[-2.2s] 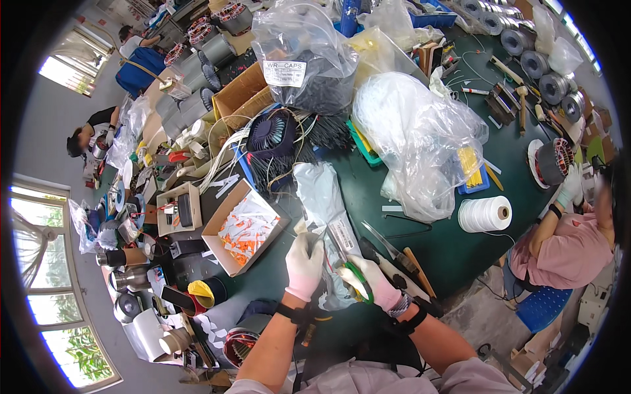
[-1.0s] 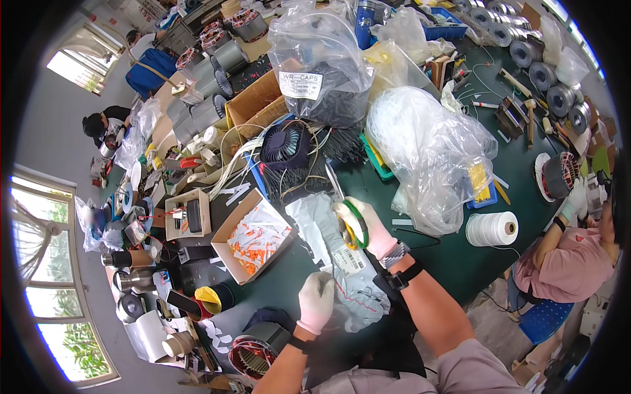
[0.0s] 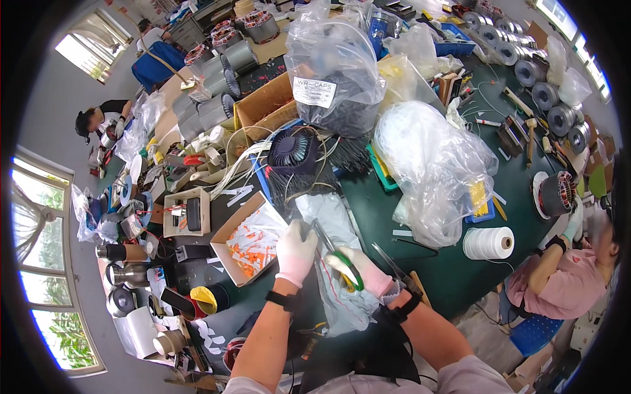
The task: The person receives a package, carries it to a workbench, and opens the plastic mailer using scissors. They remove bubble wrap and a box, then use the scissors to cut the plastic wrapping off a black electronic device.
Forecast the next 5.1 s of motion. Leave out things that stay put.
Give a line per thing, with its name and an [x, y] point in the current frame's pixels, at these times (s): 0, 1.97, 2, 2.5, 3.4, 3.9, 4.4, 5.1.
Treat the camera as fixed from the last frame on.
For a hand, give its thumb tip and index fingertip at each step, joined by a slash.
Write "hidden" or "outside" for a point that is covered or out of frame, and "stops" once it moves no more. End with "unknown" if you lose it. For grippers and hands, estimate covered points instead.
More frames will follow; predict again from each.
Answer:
light gray plastic mailer bag: [336, 264] [326, 264] [327, 263] [326, 264] [325, 266] [346, 311] [365, 346] outside
scissors with green and yellow handles: [337, 256] [316, 248] [317, 248] [321, 244] [416, 284] stops
left hand: [312, 231]/[306, 232] [300, 240]/[295, 239] [301, 240]/[297, 240] [292, 242]/[288, 243] [278, 266]/[274, 279] [321, 308]/[318, 299] [375, 364]/[364, 343] outside
right hand: [328, 255]/[327, 261] [311, 257]/[316, 255] [310, 256]/[315, 254] [316, 249]/[320, 256] [373, 278]/[369, 269] [371, 368]/[372, 326] [391, 362]/[388, 351] [506, 358]/[498, 357]

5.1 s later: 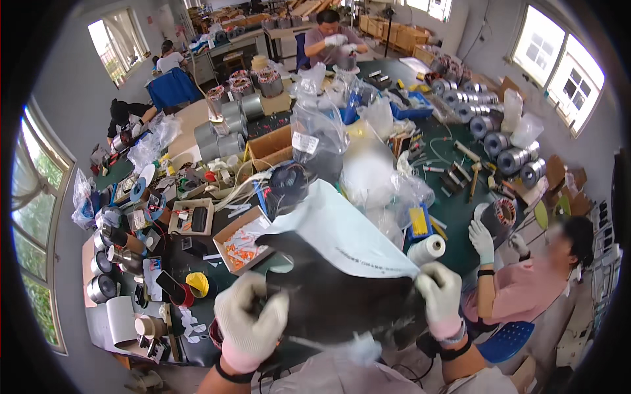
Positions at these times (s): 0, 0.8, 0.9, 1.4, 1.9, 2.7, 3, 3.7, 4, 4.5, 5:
light gray plastic mailer bag: [337, 271] [377, 284] [383, 282] [379, 292] [380, 297] [305, 270] [304, 264] [223, 211] [247, 202] [292, 229] [254, 229]
bubble wrap sleeve: hidden hidden hidden hidden hidden [408, 251] [420, 250] [420, 256] [392, 259] [345, 237] [337, 258]
left hand: [275, 295]/[266, 300] [437, 355]/[439, 343] [432, 356]/[439, 342] [338, 280]/[329, 276] [332, 274]/[328, 282] [234, 248]/[243, 251] [226, 235]/[234, 236] [125, 206]/[117, 187] [185, 225]/[188, 226] [332, 287]/[314, 263] [242, 272]/[232, 261]
right hand: [420, 277]/[417, 281] [388, 301]/[375, 294] [389, 294]/[377, 289] [364, 273]/[355, 271] [364, 276]/[352, 274] [408, 253]/[401, 245] [430, 249]/[428, 239] [411, 263]/[415, 256] [389, 264]/[391, 256] [336, 260]/[327, 253] [356, 246]/[352, 239]

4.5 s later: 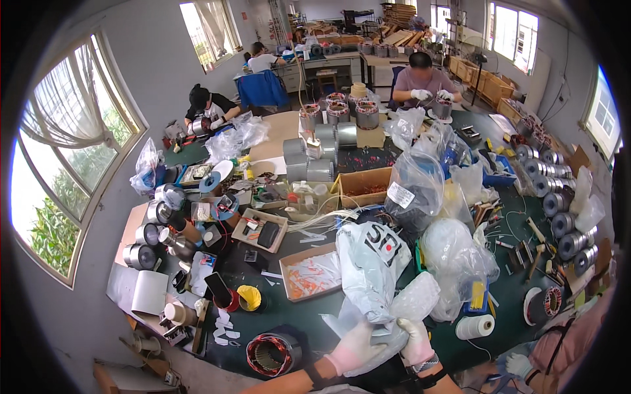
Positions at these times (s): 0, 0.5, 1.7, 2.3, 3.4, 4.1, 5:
light gray plastic mailer bag: [369, 281] [333, 267] [226, 335] [169, 287] [150, 234] stops
bubble wrap sleeve: [414, 300] [399, 315] [279, 332] [123, 272] [165, 234] [156, 251] [156, 251]
left hand: [388, 344]/[379, 318] [306, 307]/[299, 293] [268, 383]/[241, 337] [133, 289]/[130, 277] [172, 257]/[167, 245] [132, 279]/[133, 271] [197, 335]/[201, 323]
right hand: [401, 321]/[394, 312] [422, 312]/[419, 303] [279, 348]/[274, 326] [221, 346]/[227, 328] [193, 336]/[203, 330] [371, 351]/[376, 350] [388, 296]/[396, 294]

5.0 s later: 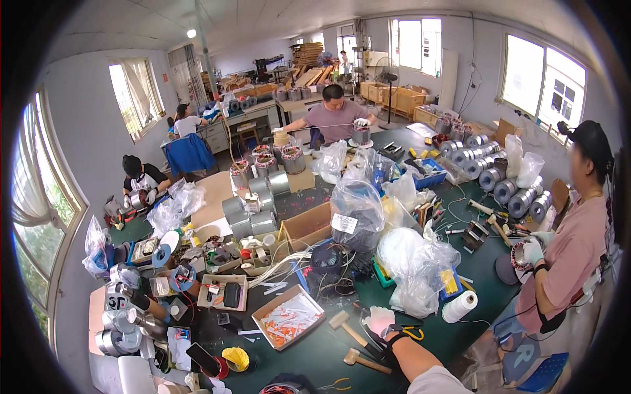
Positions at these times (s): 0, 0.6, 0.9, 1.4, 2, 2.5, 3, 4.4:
black case with orange trim and barcode label: [369, 320] [310, 371] [322, 380] [417, 370] [430, 357] [424, 357] [428, 362] [428, 365]
left hand: outside/[205, 392] outside/[266, 380] outside/[301, 381] outside/[375, 390] [405, 380]/[393, 365] [404, 385]/[391, 366] [407, 386]/[393, 367] [396, 386]/[369, 360]
right hand: [366, 318]/[373, 313] [325, 370]/[321, 363] [337, 379]/[332, 373] [406, 370]/[386, 364] [429, 361]/[409, 354] [419, 366]/[401, 360] [421, 374]/[405, 367] [433, 376]/[417, 345]

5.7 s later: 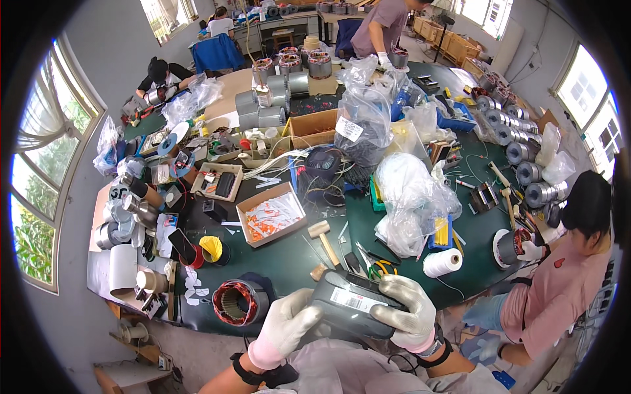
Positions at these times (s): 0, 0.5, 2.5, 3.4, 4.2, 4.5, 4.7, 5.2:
scissors with green and yellow handles: [377, 264] [377, 264] [377, 264] [377, 264] [376, 266] [381, 272] [382, 289] [353, 312]
black case with orange trim and barcode label: [357, 304] [356, 304] [361, 310] [351, 315] [298, 297] [314, 281] [313, 265] [314, 251]
left hand: [320, 307]/[329, 301] [317, 307]/[324, 298] [320, 321]/[325, 302] [323, 324]/[321, 301] [286, 309]/[284, 295] [289, 286]/[296, 275] [292, 280]/[294, 268] [323, 278]/[312, 259]
right hand: [378, 321]/[371, 309] [370, 315]/[391, 285] [389, 319]/[390, 282] [377, 322]/[378, 294] [383, 276]/[384, 266] [386, 282]/[389, 271] [373, 309]/[375, 285] [355, 325]/[337, 315]

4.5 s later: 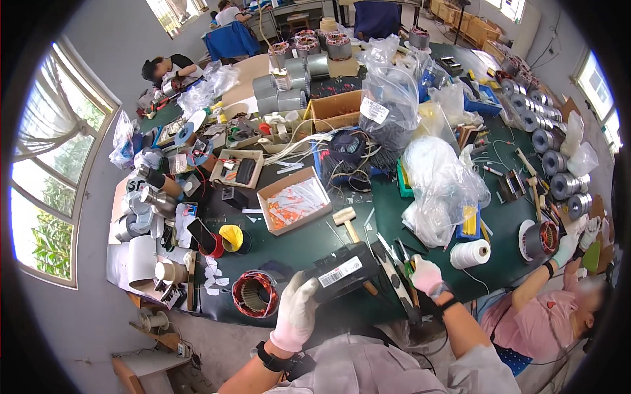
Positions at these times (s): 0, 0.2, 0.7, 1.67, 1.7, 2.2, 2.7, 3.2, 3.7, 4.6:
scissors with green and yellow handles: [407, 262] [409, 282] [379, 310] [371, 305] [372, 305] [373, 314] [379, 309] [391, 299] [415, 257] [425, 254]
black case with orange trim and barcode label: [338, 274] [338, 257] [339, 243] [338, 254] [340, 255] [332, 256] [346, 268] [343, 265] [350, 261] [358, 268]
left hand: [312, 280]/[320, 267] [315, 273]/[318, 259] [349, 274]/[337, 251] [350, 289]/[339, 258] [352, 291]/[341, 259] [348, 288]/[333, 258] [356, 302]/[344, 267] [354, 297]/[344, 268] [358, 291]/[349, 269] [357, 293]/[347, 282]
right hand: [412, 273]/[416, 261] [398, 304]/[402, 277] [380, 324]/[361, 311] [361, 332]/[361, 306] [361, 331]/[362, 305] [365, 336]/[361, 314] [366, 330]/[364, 308] [373, 325]/[378, 298] [404, 265]/[414, 254] [371, 278]/[381, 263]

